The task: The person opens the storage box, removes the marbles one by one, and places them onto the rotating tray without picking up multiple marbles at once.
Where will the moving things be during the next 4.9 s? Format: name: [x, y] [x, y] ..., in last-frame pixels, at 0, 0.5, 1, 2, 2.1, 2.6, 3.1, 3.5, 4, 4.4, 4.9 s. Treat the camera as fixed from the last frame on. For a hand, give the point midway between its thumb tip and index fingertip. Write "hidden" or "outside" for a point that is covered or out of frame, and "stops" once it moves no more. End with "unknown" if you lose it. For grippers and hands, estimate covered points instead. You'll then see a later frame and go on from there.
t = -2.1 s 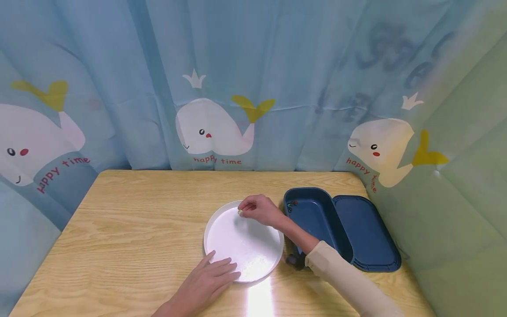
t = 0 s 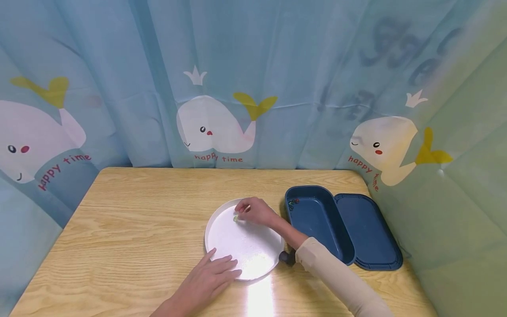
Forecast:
right hand: [237, 216] [245, 204] [267, 193] [300, 198] [300, 199] [299, 201] [299, 202] [298, 203] [299, 202] [301, 203] [298, 199]

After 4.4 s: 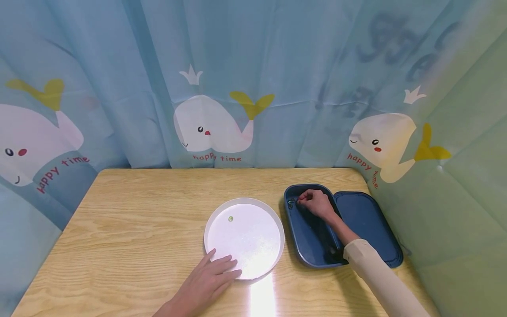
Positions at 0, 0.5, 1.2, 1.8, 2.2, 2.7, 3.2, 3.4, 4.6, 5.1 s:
red glass marble: [299, 201] [297, 195] [279, 192] [256, 202] [244, 208] [240, 217] [239, 223] [239, 224] stops
right hand: [300, 202] [297, 197] [279, 193] [256, 203] [244, 210] [239, 220] [239, 225] [239, 227] [238, 227] [242, 214]

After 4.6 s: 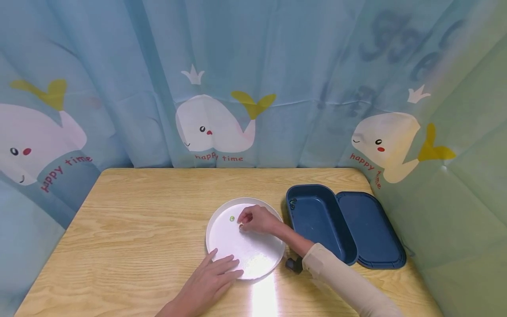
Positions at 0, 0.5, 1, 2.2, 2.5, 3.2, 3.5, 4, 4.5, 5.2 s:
right hand: [240, 227] [244, 214] [260, 201] [295, 197] [297, 199] stops

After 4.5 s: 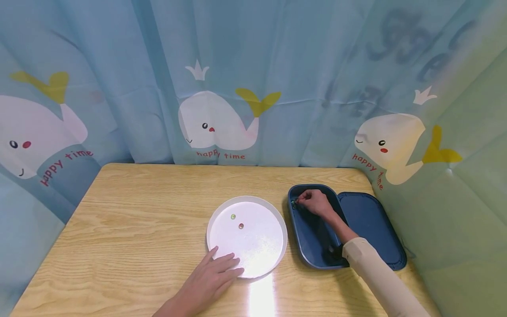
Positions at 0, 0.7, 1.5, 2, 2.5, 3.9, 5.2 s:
dark glass marble: [298, 201] [301, 199] [280, 195] [262, 198] [251, 205] [244, 216] [245, 216]
right hand: [300, 202] [302, 200] [281, 197] [262, 200] [251, 207] [244, 218] [281, 194]

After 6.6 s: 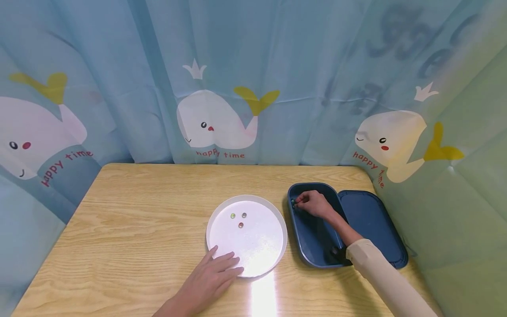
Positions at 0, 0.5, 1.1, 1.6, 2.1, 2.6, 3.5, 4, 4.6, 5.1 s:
clear glass marble: [295, 205] [295, 206] [299, 203] [299, 194] [285, 195] [268, 205] [249, 217] [248, 221] stops
right hand: [296, 206] [296, 206] [300, 203] [299, 195] [284, 195] [267, 206] [249, 219] [248, 223] stops

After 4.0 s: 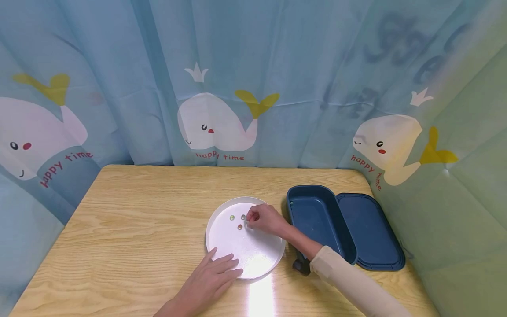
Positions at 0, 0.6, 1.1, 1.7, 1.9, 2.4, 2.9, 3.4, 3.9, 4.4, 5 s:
right hand: [248, 225] [248, 227] [249, 226] [258, 211] [265, 207] [281, 204] [295, 203] [302, 203] [301, 205] [298, 205] [293, 204]

